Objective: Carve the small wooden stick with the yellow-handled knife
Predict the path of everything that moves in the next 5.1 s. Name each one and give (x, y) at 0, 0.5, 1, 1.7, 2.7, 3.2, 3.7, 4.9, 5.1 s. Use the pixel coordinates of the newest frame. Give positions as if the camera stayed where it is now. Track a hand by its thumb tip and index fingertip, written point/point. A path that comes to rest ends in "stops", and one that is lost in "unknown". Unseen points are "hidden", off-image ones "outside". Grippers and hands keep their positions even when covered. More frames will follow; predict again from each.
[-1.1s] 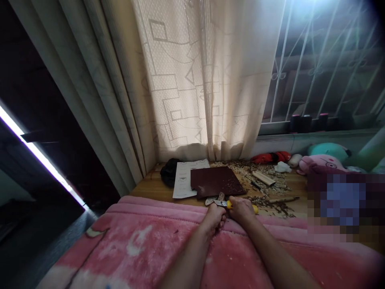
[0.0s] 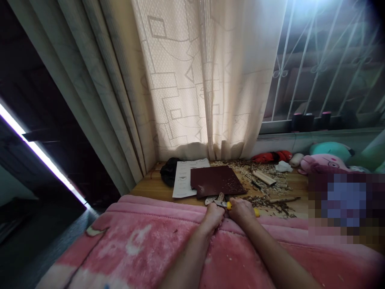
yellow-handled utility knife: (237, 207) (238, 205) (242, 201) (237, 206) (237, 207) (238, 207) (237, 206) (241, 203) (239, 205)
right hand: (232, 207)/(231, 206) (233, 205)/(232, 204) (237, 200)/(237, 199) (232, 207)/(233, 205) (232, 207)/(231, 206) (232, 207)/(232, 205) (232, 207)/(231, 205) (237, 202)/(237, 201) (234, 206)/(235, 204)

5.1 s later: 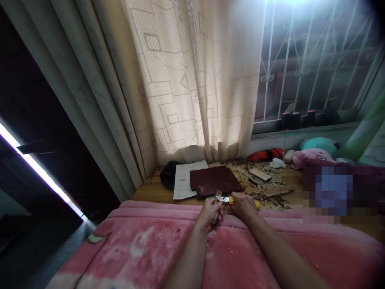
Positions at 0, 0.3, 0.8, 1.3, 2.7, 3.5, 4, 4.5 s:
right hand: (233, 203)/(234, 201) (233, 203)/(232, 201) (232, 203)/(231, 202) (231, 204)/(231, 203) (238, 197)/(237, 196) (237, 196)/(238, 195) stops

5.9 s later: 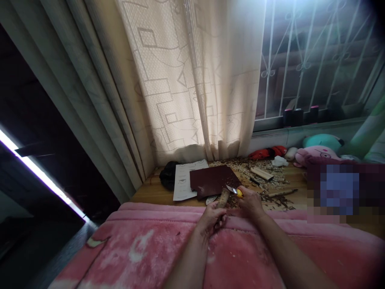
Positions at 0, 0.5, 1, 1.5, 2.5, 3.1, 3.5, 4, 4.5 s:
yellow-handled utility knife: (244, 197) (236, 205) (236, 206) (239, 205) (239, 203) (238, 204) (238, 205) (237, 206) (240, 203)
left hand: (227, 211)/(228, 206) (223, 206)/(222, 205) (224, 208)/(221, 206) (225, 208)/(223, 206) (224, 202)/(223, 208) (226, 207)/(223, 208) (225, 204)/(223, 208) (226, 208)/(224, 206) (225, 203)/(223, 210)
right hand: (237, 194)/(238, 195) (229, 206)/(230, 204) (231, 206)/(231, 203) (231, 206)/(232, 205) (235, 203)/(233, 202) (233, 205)/(233, 203) (233, 205)/(233, 204) (232, 206)/(232, 205) (236, 203)/(234, 202)

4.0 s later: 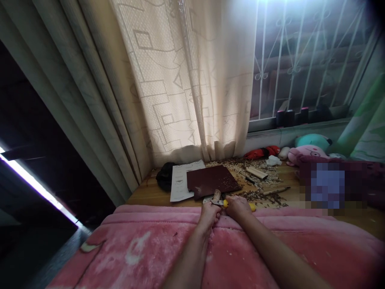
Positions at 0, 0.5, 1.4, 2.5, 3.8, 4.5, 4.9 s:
yellow-handled utility knife: (233, 205) (236, 202) (234, 205) (232, 203) (239, 196) (237, 199) (233, 201)
left hand: (222, 207)/(220, 206) (222, 202)/(219, 209) (223, 203)/(220, 209) (221, 203)/(226, 206) (207, 194)/(213, 198) (210, 195)/(219, 202) (211, 195)/(219, 204)
right hand: (228, 205)/(228, 204) (232, 202)/(230, 201) (231, 204)/(229, 203) (224, 206)/(224, 200) (236, 197)/(235, 195) (234, 198)/(232, 197) (228, 202)/(228, 198)

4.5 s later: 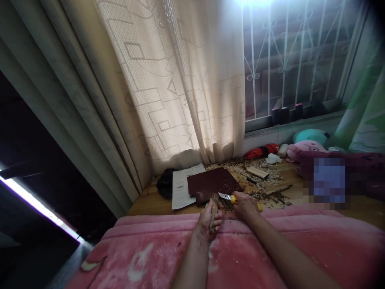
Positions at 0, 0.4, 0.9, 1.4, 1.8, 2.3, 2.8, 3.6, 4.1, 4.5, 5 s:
left hand: (212, 200)/(221, 206) (213, 200)/(222, 208) (214, 202)/(224, 209) (216, 206)/(226, 212) (221, 206)/(220, 201) (216, 202)/(219, 200) (219, 205)/(223, 204) (224, 211)/(224, 213) (226, 214)/(223, 213) stops
right hand: (236, 201)/(235, 200) (231, 206)/(230, 202) (236, 199)/(234, 196) (237, 198)/(234, 194) (238, 199)/(234, 193) (237, 199)/(234, 194) (235, 200)/(233, 197) (229, 210)/(233, 205) (232, 206)/(233, 204) stops

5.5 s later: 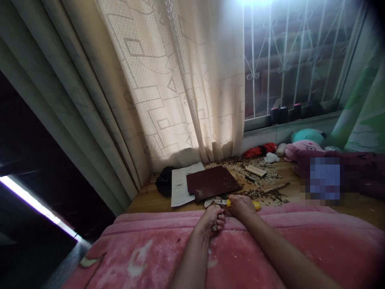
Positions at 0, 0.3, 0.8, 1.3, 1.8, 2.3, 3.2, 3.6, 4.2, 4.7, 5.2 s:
left hand: (225, 212)/(222, 213) (225, 211)/(223, 212) (225, 212)/(225, 213) (224, 212)/(222, 214) (226, 211)/(225, 213) (227, 213)/(225, 214) (228, 213)/(226, 214) (228, 215)/(226, 215) (228, 212)/(227, 214) (230, 214)/(229, 216) (230, 213)/(230, 217)
right hand: (229, 205)/(231, 203) (230, 204)/(232, 203) (236, 200)/(234, 200) (228, 207)/(231, 204) (236, 201)/(235, 201) (229, 206)/(232, 203) (233, 205)/(233, 204) (234, 203)/(233, 203) (234, 203)/(233, 203) (237, 200)/(236, 198) (234, 207)/(235, 204)

